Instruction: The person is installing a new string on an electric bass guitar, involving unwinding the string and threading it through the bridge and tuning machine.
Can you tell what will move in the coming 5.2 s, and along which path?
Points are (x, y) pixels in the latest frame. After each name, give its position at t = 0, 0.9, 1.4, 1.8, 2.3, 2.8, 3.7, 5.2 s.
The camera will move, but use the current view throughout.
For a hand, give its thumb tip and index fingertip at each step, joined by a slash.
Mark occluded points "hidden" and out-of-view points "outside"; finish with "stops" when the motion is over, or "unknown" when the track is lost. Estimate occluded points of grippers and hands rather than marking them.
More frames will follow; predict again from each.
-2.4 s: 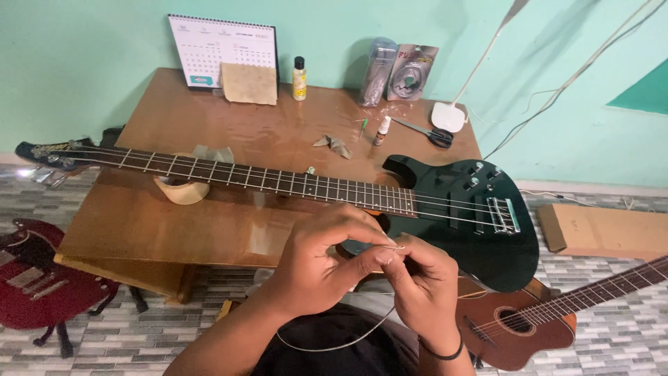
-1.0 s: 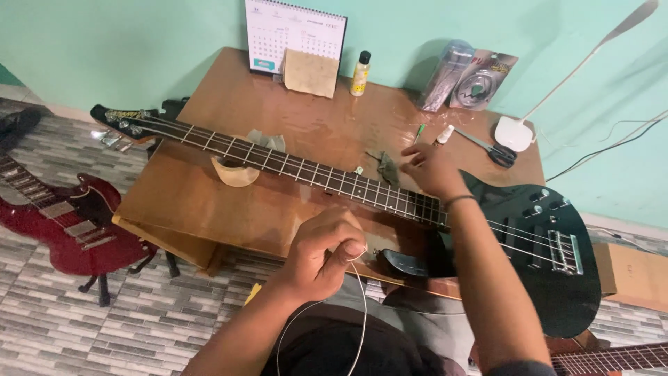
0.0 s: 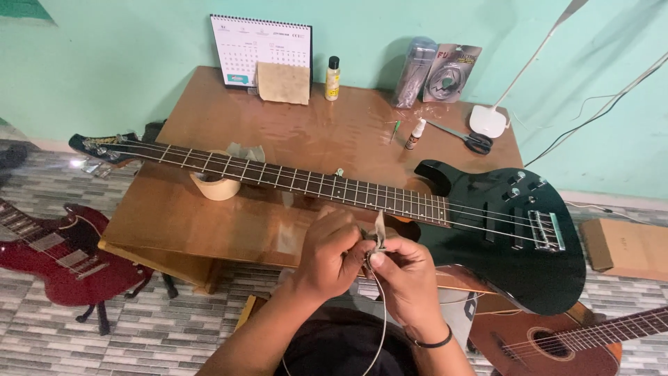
silver bass string: (384, 324) (376, 326) (367, 322) (377, 323) (376, 328) (374, 329) (376, 333) (370, 336)
small grey-green rag: (377, 238) (393, 276) (402, 277) (380, 258) (405, 272) (392, 243) (389, 266) (385, 272)
left hand: (368, 243)/(349, 252) (393, 258)/(368, 269) (367, 246)/(360, 251) (380, 251)/(357, 257) (388, 253)/(373, 263) (391, 246)/(367, 259) (395, 256)/(371, 264) (393, 251)/(386, 259)
right hand: (373, 255)/(370, 250) (404, 264)/(395, 275) (413, 273)/(395, 262) (386, 270)/(374, 279) (406, 270)/(383, 271) (389, 257)/(392, 261) (385, 263)/(381, 275) (394, 264)/(375, 273)

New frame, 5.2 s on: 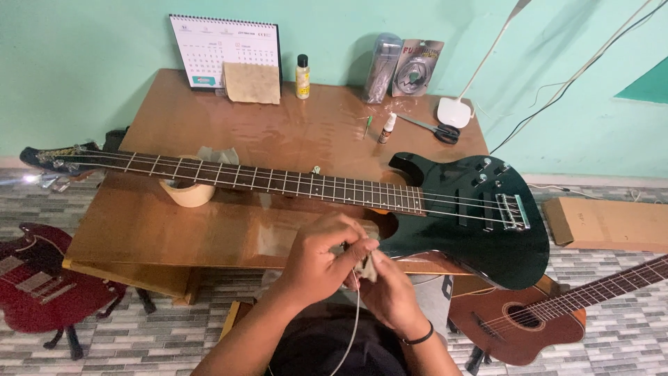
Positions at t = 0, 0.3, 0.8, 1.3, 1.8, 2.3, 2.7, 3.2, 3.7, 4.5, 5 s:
silver bass string: (356, 326) (354, 328) (359, 331) (365, 334) (363, 330) (369, 331) (377, 333) (386, 333) (394, 341) (387, 338) (386, 342)
small grey-green rag: (366, 263) (376, 251) (365, 258) (380, 257) (383, 247) (376, 245) (369, 267) (372, 277) (384, 277) (384, 266) (380, 279)
left hand: (372, 242)/(366, 250) (362, 235)/(351, 249) (370, 253)/(341, 261) (371, 247)/(353, 256) (380, 253)/(370, 245) (379, 250)/(362, 249) (374, 257)/(356, 262) (378, 255)/(365, 253) (388, 275)/(375, 264) (391, 281)/(373, 269) (389, 285)/(375, 275)
right hand: (375, 255)/(357, 265) (384, 253)/(383, 257) (367, 266)/(358, 267) (369, 263)/(367, 265) (376, 255)/(379, 263) (366, 257)/(367, 265) (371, 265)/(379, 269) (370, 260)/(356, 268) (384, 263)/(378, 280) (384, 259)/(387, 283) (388, 272)/(379, 284)

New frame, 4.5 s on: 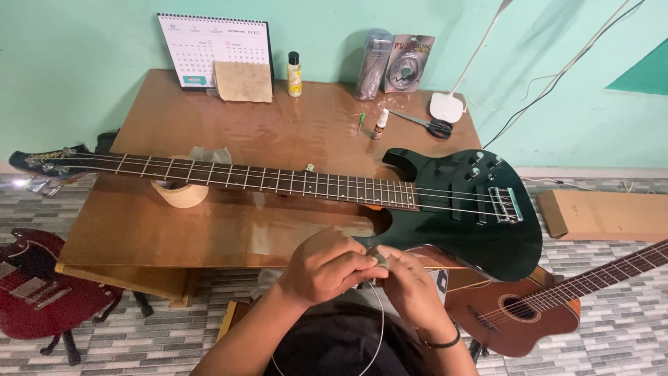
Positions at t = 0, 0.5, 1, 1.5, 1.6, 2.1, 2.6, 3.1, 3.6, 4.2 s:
silver bass string: (382, 332) (382, 336) (380, 335) (381, 342) (371, 339) (381, 341) (379, 341) (390, 346) (403, 353) (389, 354)
small grey-green rag: (378, 261) (375, 274) (378, 278) (378, 283) (377, 284) (383, 287) (382, 284) (393, 295) (381, 271) (401, 242)
left hand: (385, 275)/(366, 264) (383, 279)/(368, 270) (380, 284)/(365, 272) (382, 286)/(370, 273) (380, 284)/(369, 273) (387, 295)/(371, 282) (385, 301)/(370, 285) (393, 302)/(376, 289) (386, 264)/(369, 265) (374, 254)/(373, 228)
right hand: (378, 254)/(381, 277) (383, 267)/(374, 280) (383, 273)/(385, 286) (382, 282)/(373, 296) (382, 283)/(368, 283) (385, 289)/(382, 308) (383, 290)/(386, 304) (394, 290)/(391, 298) (391, 269)/(382, 279) (416, 257)/(402, 266)

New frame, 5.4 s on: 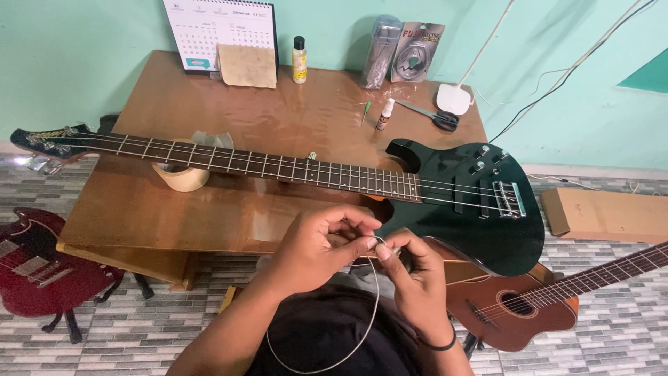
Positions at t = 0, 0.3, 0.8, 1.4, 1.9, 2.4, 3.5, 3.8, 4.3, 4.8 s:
silver bass string: (361, 341) (361, 335) (323, 340) (326, 341) (325, 342) (327, 342) (309, 320) (316, 318) (318, 319) (294, 293)
small grey-green rag: (404, 259) (391, 274) (377, 288) (381, 282) (388, 289) (393, 285) (340, 144) (317, 145) stops
left hand: (373, 244)/(376, 229) (375, 252)/(376, 249) (374, 266)/(356, 279) (374, 261)/(347, 274) (386, 266)/(356, 274) (383, 264)/(360, 275) (324, 202)/(339, 219) (323, 194)/(342, 205) (349, 213)/(353, 231) (375, 241)/(370, 231)
right hand: (380, 248)/(381, 257) (387, 252)/(384, 261) (376, 265)/(377, 287) (377, 255)/(391, 278) (386, 261)/(378, 274) (389, 255)/(397, 280) (364, 161)/(356, 120) (365, 201)/(355, 187) (361, 233)/(357, 228) (382, 235)/(383, 230)

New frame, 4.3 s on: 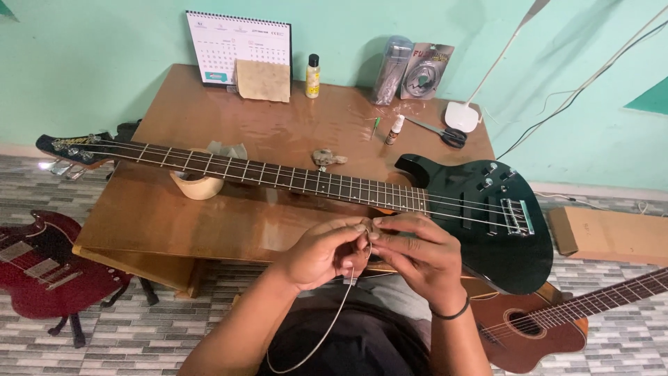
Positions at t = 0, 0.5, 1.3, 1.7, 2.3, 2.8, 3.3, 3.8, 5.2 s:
silver bass string: (329, 329) (307, 301) (347, 309) (413, 287) (545, 276) (570, 262) (571, 265) (570, 264) (548, 274)
left hand: (361, 225)/(364, 243) (387, 254)/(382, 244) (393, 255)/(391, 252) (426, 270)/(420, 256) (533, 301)/(509, 310) (571, 278)/(547, 288) (553, 284)/(539, 290) (546, 288)/(530, 291) (530, 315)/(511, 314)
right hand: (373, 245)/(370, 241) (394, 248)/(394, 243) (384, 266)/(386, 261) (441, 256)/(437, 252) (575, 237)/(577, 238) (553, 217)/(558, 223) (546, 221)/(552, 226) (552, 214)/(556, 214) (551, 217)/(546, 217)

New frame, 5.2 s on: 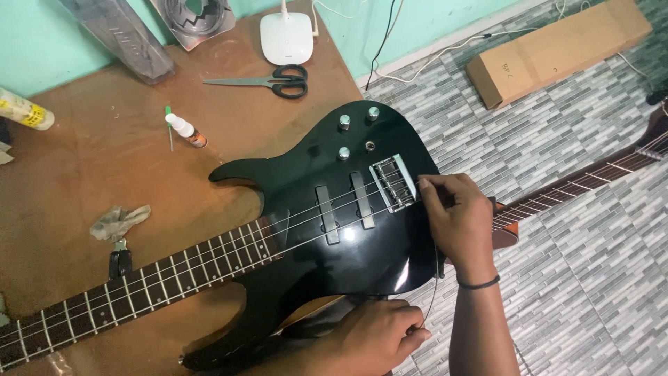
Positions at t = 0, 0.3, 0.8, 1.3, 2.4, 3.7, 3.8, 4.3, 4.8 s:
silver bass string: (436, 269) (435, 265) (427, 194) (425, 195) (426, 185) (396, 203) (392, 207) (353, 202) (329, 214)
left hand: (427, 333)/(410, 333) (424, 332)/(418, 314) (383, 244)/(387, 229) (409, 196)/(407, 191) (430, 175)/(430, 181) (376, 215)/(364, 225) (375, 214)/(367, 221) (322, 222)/(325, 212) (272, 255)/(271, 258)
right hand: (424, 183)/(421, 180) (429, 183)/(423, 188) (427, 194)/(417, 189) (428, 192)/(423, 190) (398, 207)/(417, 173) (394, 212)/(418, 181) (385, 210)/(414, 179) (381, 194)/(415, 179) (379, 193)/(416, 181)

